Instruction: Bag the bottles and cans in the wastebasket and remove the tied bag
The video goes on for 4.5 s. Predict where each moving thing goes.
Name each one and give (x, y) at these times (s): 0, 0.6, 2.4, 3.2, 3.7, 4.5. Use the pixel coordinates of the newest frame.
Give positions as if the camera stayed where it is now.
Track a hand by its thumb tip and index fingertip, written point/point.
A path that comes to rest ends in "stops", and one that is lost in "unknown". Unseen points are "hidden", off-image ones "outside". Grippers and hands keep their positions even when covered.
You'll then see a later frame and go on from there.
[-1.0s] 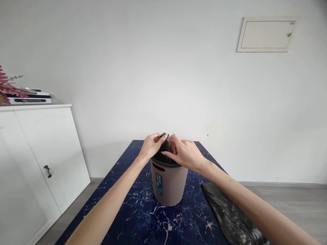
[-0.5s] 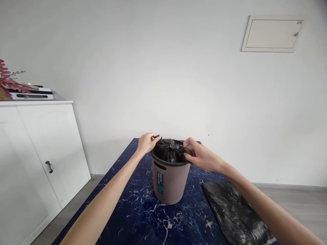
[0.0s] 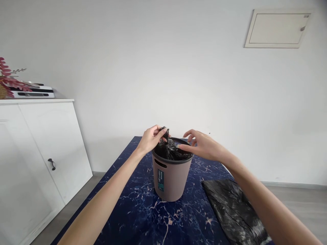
filled black trash bag: (171, 148) (169, 145) (209, 160) stops
empty black trash bag: (234, 212) (234, 212) (234, 212) (234, 212) (234, 212) (221, 198)
left hand: (168, 129)/(165, 135) (139, 139)/(143, 141) (152, 171)/(151, 176) (151, 171)/(151, 175) (149, 168)/(148, 170) (166, 198)/(165, 198)
right hand: (178, 146)/(183, 141) (173, 137)/(173, 139) (228, 148)/(234, 147) (173, 168)/(171, 154) (212, 169)/(212, 158) (221, 207)/(222, 205)

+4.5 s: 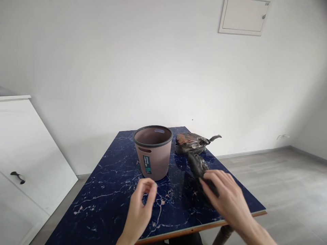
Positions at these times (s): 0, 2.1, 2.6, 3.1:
empty black trash bag: (201, 174) (189, 197) (207, 198) (221, 202)
left hand: (155, 186)/(154, 186) (158, 194)/(159, 194) (164, 179)/(166, 185) (181, 173)/(181, 179)

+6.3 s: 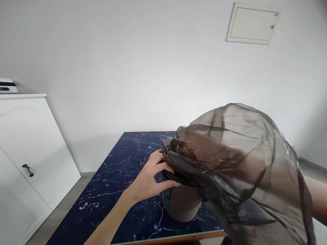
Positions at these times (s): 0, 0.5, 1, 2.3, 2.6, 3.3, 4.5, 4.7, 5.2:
mauve plastic wastebasket: (182, 194) (182, 194) (182, 194) (182, 194) (182, 194) (189, 186) (179, 178) stops
empty black trash bag: (240, 174) (209, 184) (219, 189) (188, 169) (189, 172) (189, 178) (179, 170) stops
left hand: (178, 184)/(174, 178) (176, 183)/(173, 177) (197, 172)/(215, 173) (165, 134)/(160, 142) unknown

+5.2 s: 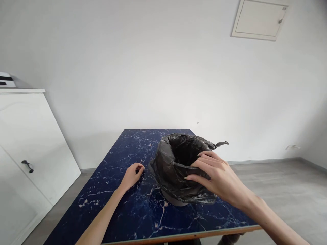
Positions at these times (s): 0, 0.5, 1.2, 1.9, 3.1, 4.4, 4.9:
mauve plastic wastebasket: (182, 176) (219, 171) (228, 166) stops
filled black trash bag: (206, 144) (206, 144) (206, 144) (206, 144) (206, 144) hidden (178, 145)
empty black trash bag: (183, 168) (224, 162) (233, 159) stops
right hand: (187, 175)/(192, 172) (234, 169)/(234, 162) (181, 162)/(181, 155) (178, 166)/(178, 156) (178, 164)/(178, 156) unknown

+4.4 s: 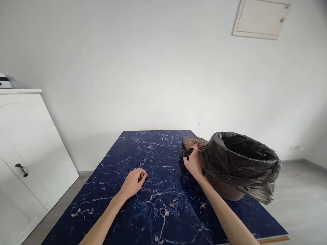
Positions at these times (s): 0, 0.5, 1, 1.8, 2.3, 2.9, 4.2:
filled black trash bag: hidden (183, 149) (180, 151) (165, 157) (152, 166) (151, 165) (149, 164)
left hand: (148, 175)/(146, 179) (148, 175)/(146, 179) (148, 175)/(146, 179) (148, 174)/(149, 176) (151, 177)/(155, 169) (141, 166)/(141, 168) (130, 160)/(129, 157)

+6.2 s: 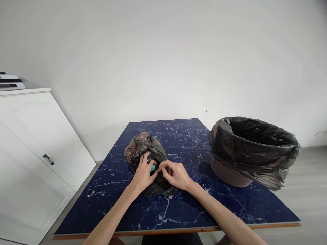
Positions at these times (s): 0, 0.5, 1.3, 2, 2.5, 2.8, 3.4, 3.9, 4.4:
filled black trash bag: (149, 161) (159, 171) (154, 171) (155, 171) (154, 172) (153, 171) (151, 169) (153, 171) (153, 171)
clear bottle with teal cap: (150, 163) (154, 166) (105, 156) (107, 151) (107, 146) stops
clear bottle with teal cap: hidden hidden hidden hidden hidden hidden (159, 170) (150, 161) (114, 155)
left hand: (157, 169)/(155, 166) (158, 170)/(158, 163) (94, 139)/(83, 137) (114, 145)/(101, 141) unknown
right hand: (164, 169)/(160, 169) (177, 153)/(179, 150) (178, 153)/(178, 152) (178, 153)/(179, 153) (178, 153)/(178, 154) (178, 153)/(178, 155) (170, 157)/(170, 160) (171, 157)/(175, 154) (175, 154)/(179, 152)

